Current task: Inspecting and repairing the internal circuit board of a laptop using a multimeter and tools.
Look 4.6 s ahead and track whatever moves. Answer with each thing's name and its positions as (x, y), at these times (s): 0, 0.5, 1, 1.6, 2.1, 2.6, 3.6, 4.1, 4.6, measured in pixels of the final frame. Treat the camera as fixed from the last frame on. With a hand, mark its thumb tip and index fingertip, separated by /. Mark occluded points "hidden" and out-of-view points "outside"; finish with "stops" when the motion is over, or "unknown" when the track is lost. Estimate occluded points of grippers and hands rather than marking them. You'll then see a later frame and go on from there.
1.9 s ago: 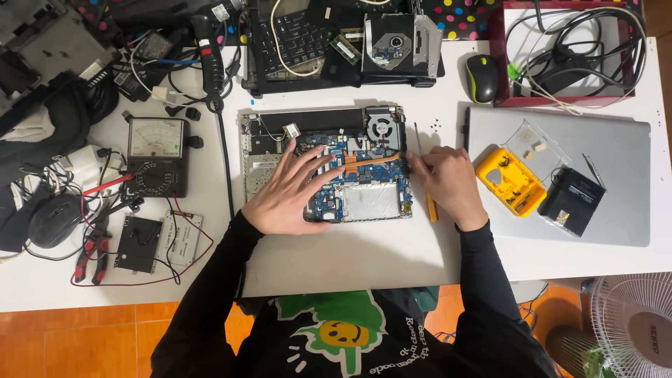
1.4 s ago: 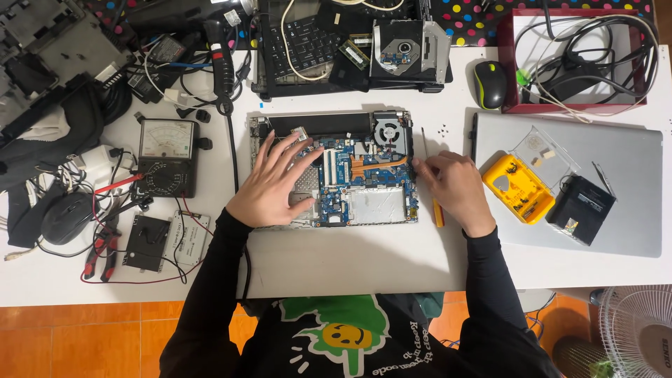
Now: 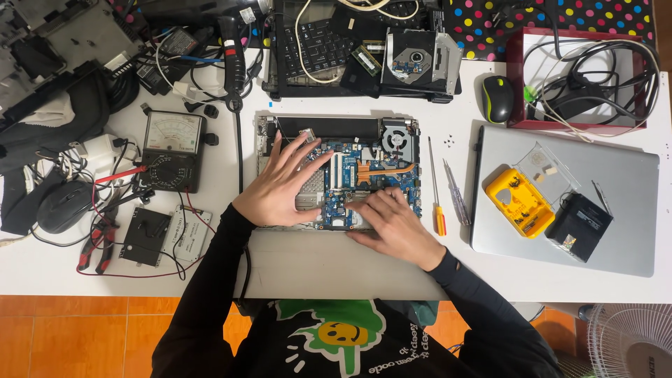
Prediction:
blue laptop motherboard with fan: (368, 173) (368, 173) (368, 172) (369, 173) (371, 172) (373, 168) (371, 163) (369, 156) (361, 149)
left hand: (320, 215)/(329, 152) (320, 217)/(327, 153) (323, 217)/(327, 153) (323, 215)/(314, 141) (321, 215)/(326, 146) (328, 195)/(332, 182) (320, 182)/(334, 175) (324, 176)/(331, 166) (320, 171)/(322, 162)
right hand: (350, 237)/(347, 206) (344, 235)/(349, 203) (341, 235)/(352, 197) (339, 235)/(356, 191) (341, 234)/(350, 199) (342, 234)/(355, 197) (373, 219)/(376, 217) (386, 223)/(374, 223) (427, 213)/(417, 206)

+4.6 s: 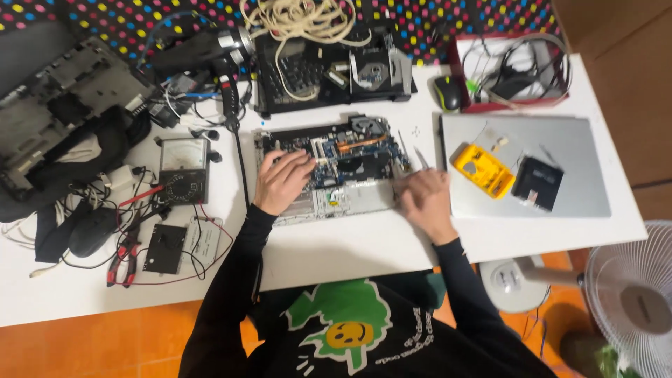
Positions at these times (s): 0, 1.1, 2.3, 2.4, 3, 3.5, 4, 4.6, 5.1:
blue laptop motherboard with fan: (344, 153) (352, 151) (340, 123) (338, 112) (333, 105) (330, 103) (332, 106) (338, 104) (341, 110)
left hand: (311, 173)/(311, 163) (312, 176)/(318, 159) (304, 129)/(288, 125) (303, 116)/(290, 111) (295, 98)/(286, 101) (286, 93)/(280, 102) (286, 95)/(288, 102) (304, 122)/(294, 99) (301, 123)/(308, 105)
right hand: (409, 195)/(400, 191) (402, 167)/(387, 132) (383, 127)/(384, 114) (378, 119)/(389, 108) (374, 103)/(393, 98) (375, 88)/(376, 82) (381, 85)/(378, 82) (388, 82)/(382, 76) (391, 83)/(385, 80)

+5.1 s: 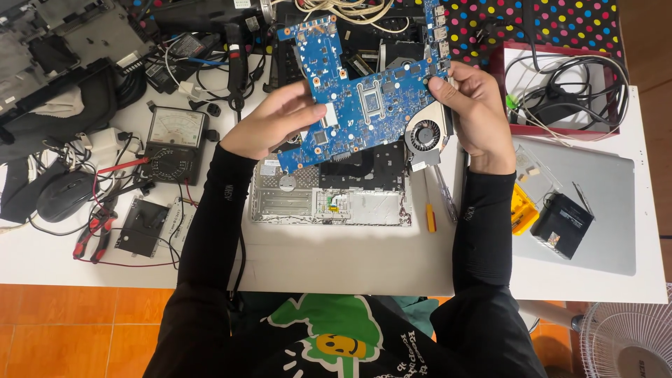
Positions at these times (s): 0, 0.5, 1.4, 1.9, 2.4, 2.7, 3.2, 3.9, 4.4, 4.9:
blue laptop motherboard with fan: (368, 104) (365, 110) (358, 98) (355, 100) (345, 92) (248, 32) (90, 31) outside outside outside
black hair dryer: (217, 17) (217, 17) (217, 17) (217, 17) (217, 17) (217, 17) (217, 17) outside outside (418, 43)
left hand: (320, 111)/(331, 91) (335, 123)/(344, 110) (334, 110)/(341, 97) (334, 104)/(341, 91) (324, 92)/(339, 82) (218, 41)/(228, 35) (24, 9)/outside outside outside (162, 3)/outside
right hand: (433, 81)/(426, 76) (427, 86)/(418, 79) (431, 75)/(418, 78) (427, 77)/(416, 81) (440, 64)/(423, 56) (443, 55)/(424, 44) (297, 59)/(295, 42) (218, 13)/(239, 21) outside (401, 114)/(415, 85)

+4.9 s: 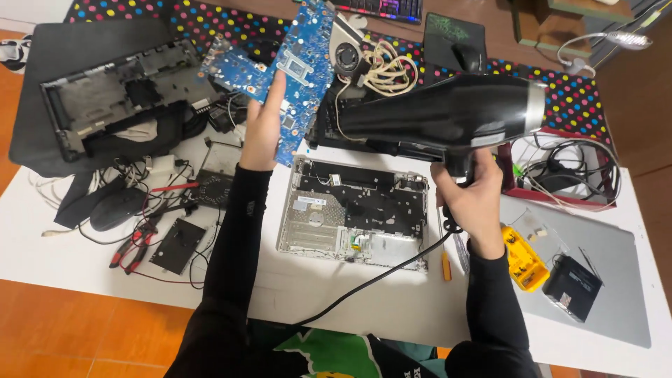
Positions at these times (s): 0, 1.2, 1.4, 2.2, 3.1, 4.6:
blue laptop motherboard with fan: (294, 71) (345, 111) (348, 113) (362, 142) (373, 132) (354, 117)
black hair dryer: (457, 113) (449, 155) (458, 149) (484, 142) (556, 127) (475, 147)
left hand: (277, 76)/(291, 73) (319, 104)/(343, 100) (317, 109)/(347, 106) (372, 156)/(379, 143) (363, 142)/(370, 138) (324, 119)/(335, 144)
right hand: (438, 165)/(450, 145) (446, 194)/(456, 178) (448, 190)/(460, 175) (462, 182)/(480, 174) (504, 166)/(515, 165) (461, 187)/(476, 181)

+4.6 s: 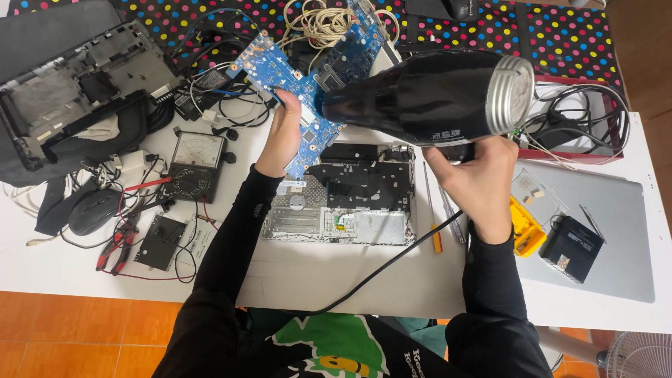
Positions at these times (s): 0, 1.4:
blue laptop motherboard with fan: (320, 84) (302, 72)
black hair dryer: (436, 99) (503, 56)
left hand: (286, 90)/(306, 116) (266, 84)/(285, 110)
right hand: (434, 146)/(450, 137) (478, 113)/(493, 119)

